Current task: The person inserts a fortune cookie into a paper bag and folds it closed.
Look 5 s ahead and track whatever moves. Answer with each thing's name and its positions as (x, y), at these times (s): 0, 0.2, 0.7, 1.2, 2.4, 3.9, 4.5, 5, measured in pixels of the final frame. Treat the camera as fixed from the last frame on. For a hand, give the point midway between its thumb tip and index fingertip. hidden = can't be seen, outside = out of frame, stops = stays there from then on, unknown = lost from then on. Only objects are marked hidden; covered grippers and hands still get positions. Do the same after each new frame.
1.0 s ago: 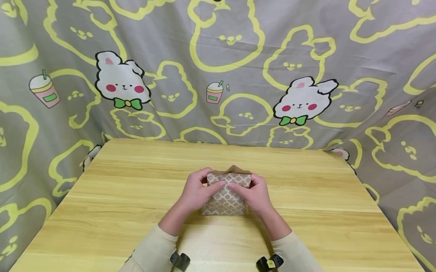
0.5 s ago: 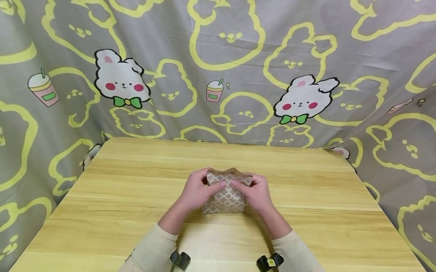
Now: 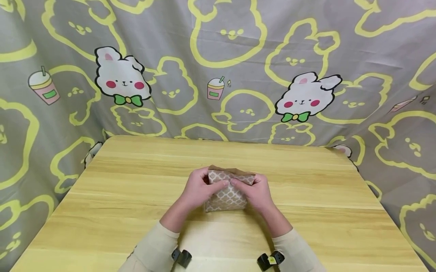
left hand: (225, 184) (226, 185) (227, 184) (228, 182) (226, 178) (224, 176) (222, 177) (220, 171)
right hand: (233, 179) (233, 177) (231, 179) (232, 179) (232, 182) (239, 177) stops

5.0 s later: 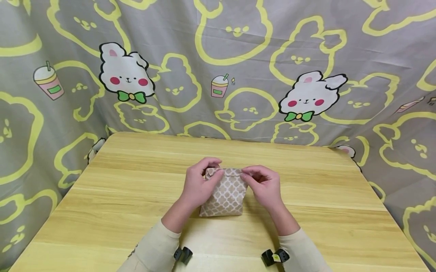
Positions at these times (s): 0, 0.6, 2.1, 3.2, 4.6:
left hand: (223, 169) (226, 172) (224, 171) (226, 182) (208, 173)
right hand: (243, 175) (242, 173) (248, 171) (237, 183) (248, 175)

